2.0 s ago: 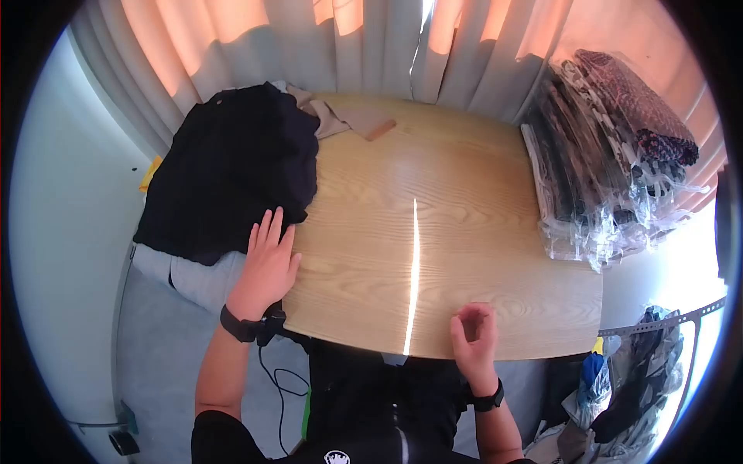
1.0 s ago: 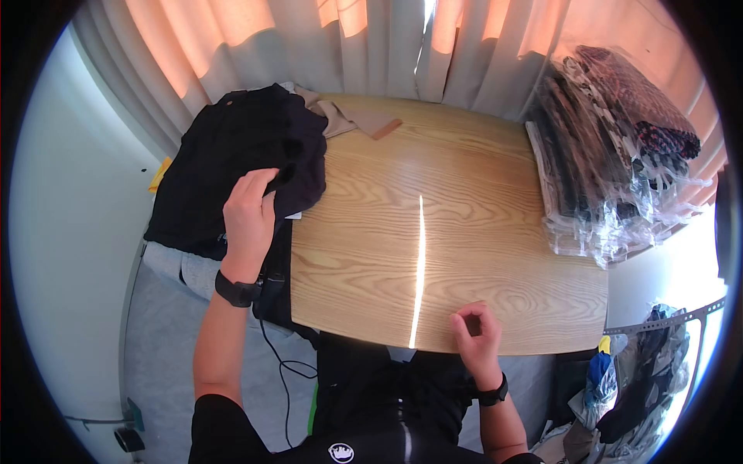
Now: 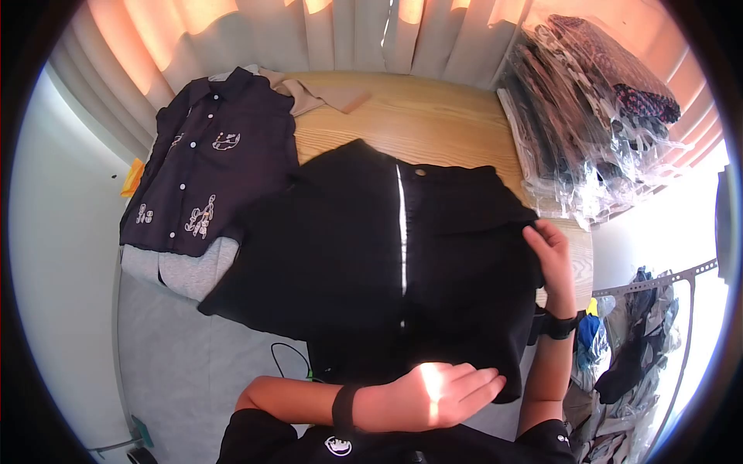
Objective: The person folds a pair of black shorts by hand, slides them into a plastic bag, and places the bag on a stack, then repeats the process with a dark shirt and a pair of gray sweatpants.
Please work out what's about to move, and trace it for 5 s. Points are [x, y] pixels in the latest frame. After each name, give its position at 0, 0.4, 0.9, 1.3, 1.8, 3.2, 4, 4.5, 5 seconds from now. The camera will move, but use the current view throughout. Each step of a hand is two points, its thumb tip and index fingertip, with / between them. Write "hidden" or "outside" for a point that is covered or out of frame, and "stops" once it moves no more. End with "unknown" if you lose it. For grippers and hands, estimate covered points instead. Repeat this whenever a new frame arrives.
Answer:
black shorts: [389, 255] [421, 260] [362, 258] [369, 260] [417, 260] [423, 257] [416, 254] [420, 254] [421, 236]
left hand: [474, 393]/[501, 376] [408, 364]/[416, 323] [274, 328]/[272, 323] [254, 306]/[251, 300] [322, 204]/[319, 196] [338, 208]/[336, 209] [328, 187]/[311, 182] [347, 205]/[348, 207] [359, 180]/[363, 160]
right hand: [528, 229]/[528, 221] [542, 207]/[544, 165] [414, 182]/[410, 154] [443, 210]/[455, 175] [521, 255]/[541, 232] [478, 246]/[497, 233] [473, 246]/[482, 219] [515, 279]/[543, 251] [547, 282]/[546, 265]

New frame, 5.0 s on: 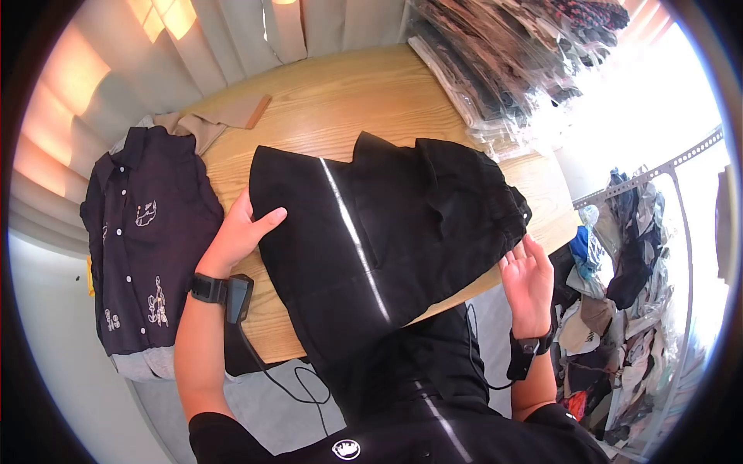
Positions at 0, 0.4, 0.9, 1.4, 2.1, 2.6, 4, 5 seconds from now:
black shorts: [377, 232] [373, 230] [336, 225] [338, 220] [377, 205] stops
left hand: [286, 205]/[284, 178] [274, 211]/[262, 183] [276, 215]/[276, 182] [285, 218]/[269, 183] [292, 220]/[275, 178] [264, 209]/[255, 174] [277, 213]/[276, 189] [333, 322]/[307, 276]
right hand: [530, 235]/[523, 215] [485, 224]/[480, 207] [347, 294]/[312, 259] [365, 305]/[332, 259] [472, 240]/[470, 202] [628, 251]/[637, 242] [666, 237]/[670, 226] [408, 354]/[401, 350]

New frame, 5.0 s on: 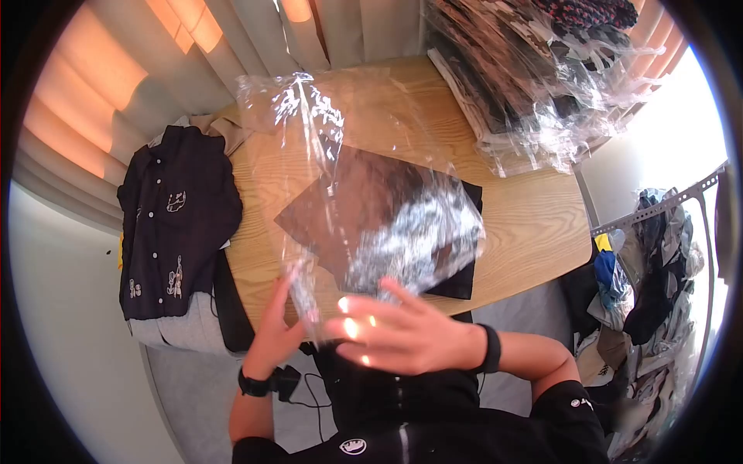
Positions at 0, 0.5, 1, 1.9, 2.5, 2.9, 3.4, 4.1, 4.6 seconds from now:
black shorts: [383, 226] [385, 231] [394, 311] [414, 324] [400, 331] [414, 315] [425, 265] [433, 250] [447, 243]
clear plastic bag: [360, 186] [382, 129] [394, 139] [390, 137] [406, 158] [399, 157] [375, 152] stops
left hand: [319, 313]/[305, 269] [354, 310]/[361, 280] [349, 367]/[345, 317] [363, 201]/[376, 186] [353, 240]/[375, 220] [331, 238]/[362, 219] [324, 275]/[317, 271] [398, 324]/[413, 291] [420, 328]/[437, 304]
right hand: [371, 352]/[363, 345] [454, 212]/[477, 167] [471, 318]/[434, 309] [495, 367]/[457, 333] [477, 332]/[433, 311] [496, 304]/[453, 287] [511, 277]/[470, 259] [516, 282]/[486, 260] [499, 289]/[470, 281]

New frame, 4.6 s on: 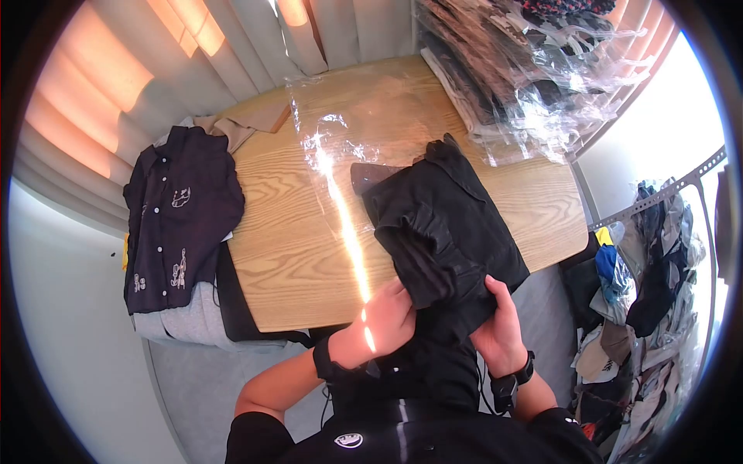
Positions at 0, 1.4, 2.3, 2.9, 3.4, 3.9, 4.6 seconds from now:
black shorts: [441, 232] [379, 179] outside outside outside outside outside
clear plastic bag: [371, 139] [345, 160] outside outside outside outside outside
left hand: [416, 315]/[432, 291] [425, 293]/[407, 245] [397, 313]/[412, 268] [397, 313]/[410, 268] [397, 313]/[411, 270] [395, 320]/[390, 275] [187, 275]/[172, 271]
right hand: [493, 275]/[464, 268] [409, 214]/[397, 208] outside outside outside [601, 117]/[595, 79] [423, 288]/[421, 268]

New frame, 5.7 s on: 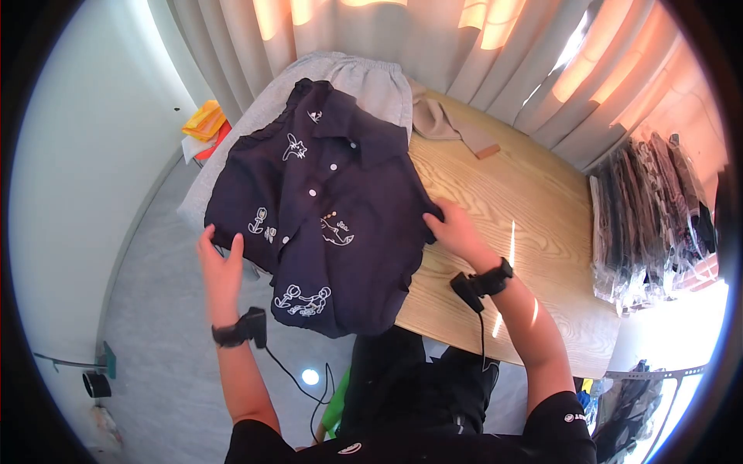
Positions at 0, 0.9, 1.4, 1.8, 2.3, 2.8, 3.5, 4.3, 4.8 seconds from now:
dark embroidered shirt: [319, 209] [499, 294] [470, 280] [476, 267] [486, 273] [502, 278] [524, 304] [552, 340] [491, 296]
left hand: [244, 237]/[220, 223] [367, 192]/[361, 193] [400, 141]/[396, 143] [432, 130]/[429, 124] [422, 395]/[407, 389] [410, 346]/[409, 325] [393, 387]/[375, 381] [367, 374]/[366, 384] [426, 204]/[422, 208]
right hand: [426, 217]/[433, 198] [590, 350]/[602, 337] [541, 282]/[542, 251] [555, 253]/[562, 230] [566, 249]/[574, 228] [562, 381]/[562, 355] [581, 367]/[584, 362] [605, 387]/[602, 389] [590, 281]/[586, 281]

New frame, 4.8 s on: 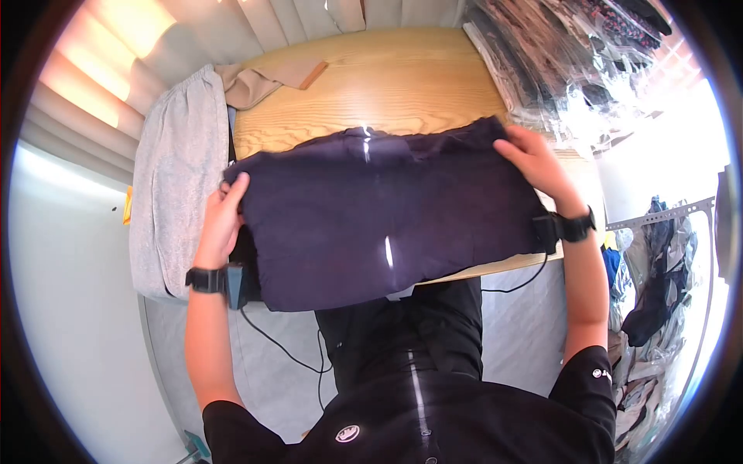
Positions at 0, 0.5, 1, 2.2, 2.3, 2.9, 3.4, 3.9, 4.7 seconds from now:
dark embroidered shirt: [389, 215] [389, 208] [390, 205] [398, 192] [398, 192] [398, 189] [338, 201] stops
left hand: [246, 177]/[252, 180] [251, 172]/[251, 168] [296, 268]/[273, 235] [319, 249]/[299, 217] [319, 250]/[298, 220] [316, 248]/[296, 218] [296, 257]/[274, 231] [308, 260]/[277, 240] [287, 279]/[260, 261]
right hand: [499, 140]/[498, 141] [484, 131]/[487, 126] [506, 293]/[499, 252] [523, 201]/[515, 192] [522, 202]/[516, 192] [527, 208]/[539, 185] [380, 265]/[354, 236] [420, 259]/[409, 243] [433, 261]/[421, 244]

